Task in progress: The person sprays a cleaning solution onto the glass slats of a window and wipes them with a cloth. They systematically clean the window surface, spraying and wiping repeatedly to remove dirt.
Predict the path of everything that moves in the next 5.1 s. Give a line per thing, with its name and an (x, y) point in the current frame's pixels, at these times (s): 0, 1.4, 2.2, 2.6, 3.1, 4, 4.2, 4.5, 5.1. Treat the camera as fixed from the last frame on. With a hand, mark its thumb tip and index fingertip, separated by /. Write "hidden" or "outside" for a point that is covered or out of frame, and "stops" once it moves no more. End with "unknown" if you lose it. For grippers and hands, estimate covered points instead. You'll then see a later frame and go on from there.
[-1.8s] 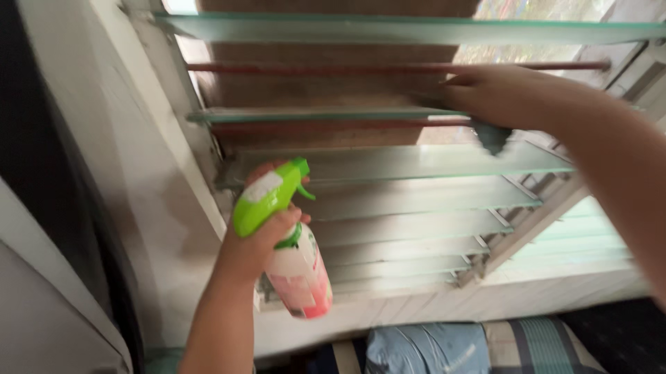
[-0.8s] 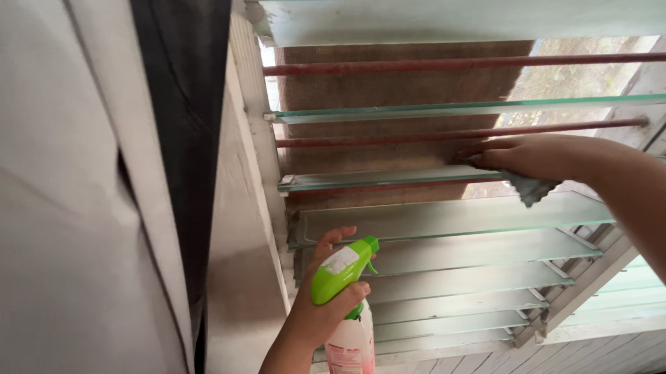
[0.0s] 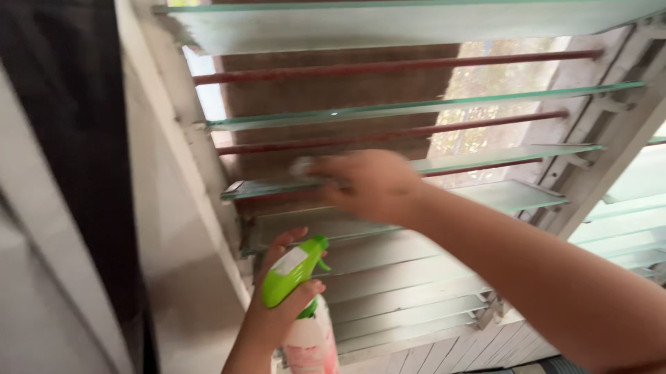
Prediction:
pink and white spray bottle with green trigger: (305, 317) (324, 287) (294, 293) (289, 284) (305, 267) (351, 205) (349, 210) (342, 212) (287, 225)
dark gray cleaning cloth: (307, 169) (524, 183) (349, 189) (512, 180) (421, 195) (606, 93) (598, 93) (559, 98) (386, 111)
left hand: (317, 287)/(304, 234) (339, 237)/(331, 179) (320, 227)/(323, 171) (311, 239)/(314, 180) (327, 221)/(332, 163) (369, 134)/(369, 127) (367, 139)/(367, 130) (347, 149)/(347, 135) (304, 176)/(259, 104)
right hand: (329, 187)/(312, 168) (566, 157)/(544, 128) (352, 172)/(337, 157) (552, 171)/(543, 158) (469, 184)/(455, 177) (630, 98)/(592, 88) (621, 108)/(586, 97) (582, 86)/(552, 87) (402, 107)/(368, 103)

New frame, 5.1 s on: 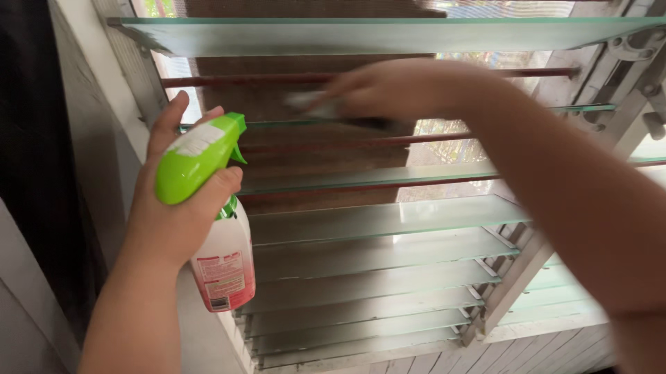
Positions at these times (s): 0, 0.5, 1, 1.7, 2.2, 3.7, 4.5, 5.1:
pink and white spray bottle with green trigger: (216, 223) (219, 245) (214, 247) (205, 223) (200, 232) (180, 237) (168, 237) (221, 209)
dark gray cleaning cloth: (333, 109) (383, 115) (261, 118) (498, 90) (425, 102) (415, 134) (314, 88) (406, 101)
left hand: (233, 172)/(189, 97) (233, 180)/(225, 121) (232, 182)/(201, 101) (216, 158)/(203, 97) (215, 166)/(211, 106) (209, 161)/(213, 102) (161, 157)/(160, 93) (237, 158)/(220, 71)
right hand: (347, 104)/(317, 101) (367, 110)/(361, 104) (275, 124)/(238, 121) (493, 82)/(484, 84) (430, 170)/(407, 140) (455, 124)/(440, 113) (293, 149)/(264, 108) (409, 126)/(381, 79)

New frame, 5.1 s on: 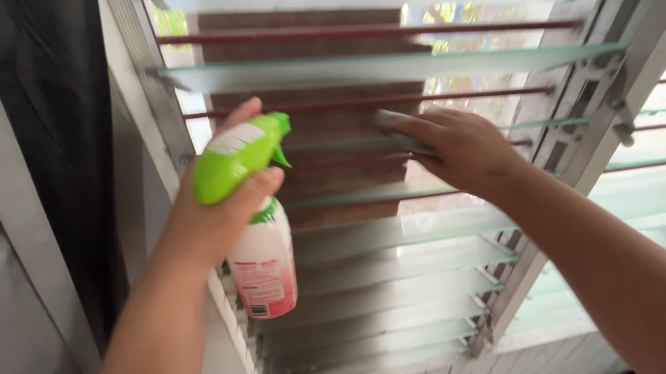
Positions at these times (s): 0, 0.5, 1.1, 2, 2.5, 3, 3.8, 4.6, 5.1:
pink and white spray bottle with green trigger: (258, 223) (291, 211) (301, 197) (308, 195) (310, 188) (315, 195) (310, 195) (315, 198) (235, 203)
dark gray cleaning cloth: (408, 133) (607, 70) (529, 34) (249, 34) (501, 30) (228, 43) (449, 45) (563, 40) (578, 95)
left hand: (274, 180)/(260, 112) (324, 166)/(290, 74) (336, 145)/(307, 58) (349, 140)/(343, 93) (349, 138)/(348, 98) (353, 146)/(350, 101) (347, 145)/(347, 108) (355, 144)/(353, 110) (268, 131)/(263, 52)
right hand: (411, 154)/(386, 115) (592, 79)/(572, 46) (512, 31)/(496, 24) (226, 27)/(246, 44) (459, 36)/(450, 42) (196, 37)/(166, 43) (412, 47)/(424, 49) (537, 36)/(530, 41) (639, 96)/(615, 62)

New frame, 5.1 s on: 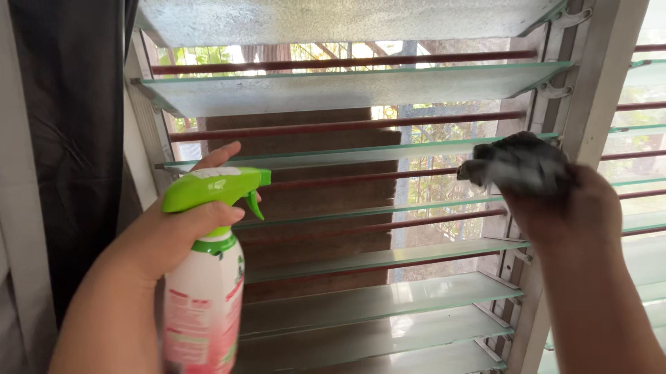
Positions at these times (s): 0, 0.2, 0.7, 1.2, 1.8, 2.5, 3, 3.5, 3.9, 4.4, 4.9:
pink and white spray bottle with green trigger: (206, 272) (202, 275) (196, 272) (176, 278) (246, 238) (281, 208) (273, 220) (269, 215) (254, 231) (246, 241) (260, 247)
dark gray cleaning cloth: (517, 166) (508, 181) (352, 145) (253, 151) (612, 116) (437, 64) (394, 69) (418, 64) (238, 59) (300, 57) (181, 71)
left hand: (235, 212)/(239, 150) (229, 202)/(245, 156) (231, 192)/(242, 136) (215, 191)/(236, 144) (273, 174)/(270, 106) (323, 140)/(330, 122) (316, 151)/(325, 135) (317, 153)/(327, 124) (290, 166)/(300, 128) (272, 186)/(283, 178) (292, 191)/(297, 186)
right hand: (567, 166)/(540, 139) (545, 169)/(531, 144) (371, 134)/(362, 126) (254, 151)/(248, 148) outside/(651, 100) (397, 55)/(430, 66) (359, 58)/(390, 71) (383, 57)/(410, 66) (185, 42)/(206, 60) (260, 41)/(290, 46) (106, 43)/(161, 69)

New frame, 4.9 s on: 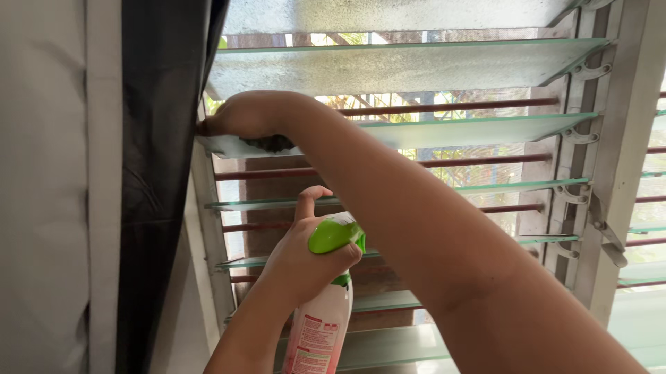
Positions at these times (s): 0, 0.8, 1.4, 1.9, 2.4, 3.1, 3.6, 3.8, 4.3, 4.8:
pink and white spray bottle with green trigger: (325, 303) (320, 318) (325, 321) (319, 326) (327, 289) (358, 175) (334, 190) (310, 234) (312, 258) (305, 257)
dark gray cleaning cloth: (255, 143) (546, 133) (508, 121) (257, 139) (481, 51) (541, 50) (473, 59) (532, 62) (316, 89) (347, 87)
left hand: (355, 251)/(355, 245) (348, 266)/(351, 262) (353, 266)/(356, 261) (352, 259)/(347, 230) (354, 234)/(340, 179) (399, 103)/(373, 41) (372, 123)/(361, 65) (341, 165)/(336, 129) (349, 196)/(338, 159) (342, 204)/(347, 187)
right hand: (204, 125)/(238, 142) (545, 111)/(535, 114) (528, 119)/(517, 102) (272, 129)/(266, 128) (539, 23)/(501, 16) (502, 29)/(515, 46) (415, 53)/(434, 70) (464, 59)/(473, 73) (278, 59)/(285, 83) (305, 67)/(329, 89)

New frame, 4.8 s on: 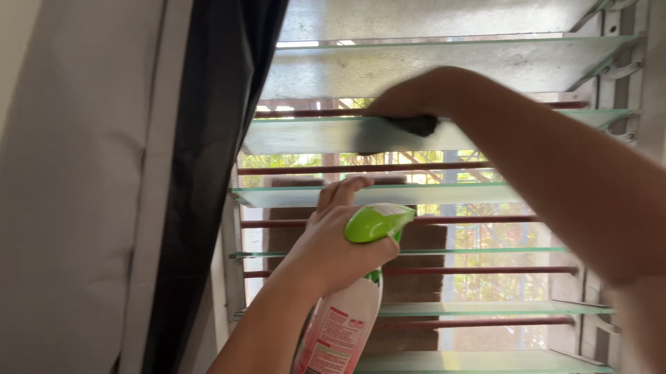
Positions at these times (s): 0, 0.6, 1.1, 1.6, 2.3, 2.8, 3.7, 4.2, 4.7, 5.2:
pink and white spray bottle with green trigger: (352, 299) (347, 300) (331, 311) (359, 314) (319, 373) outside outside outside outside outside
dark gray cleaning cloth: (393, 132) (291, 130) (566, 104) (602, 154) (343, 152) (446, 279) outside outside outside outside
left hand: (391, 251)/(393, 232) (397, 260)/(403, 233) (380, 267)/(386, 251) (411, 263)/(415, 243) (325, 310)/(340, 288) outside outside outside outside outside
right hand: (354, 114)/(375, 133) (252, 110)/(270, 114) (565, 133)/(554, 96) (660, 137)/(623, 119) (380, 142)/(373, 142) (415, 364)/(400, 348) outside outside outside outside

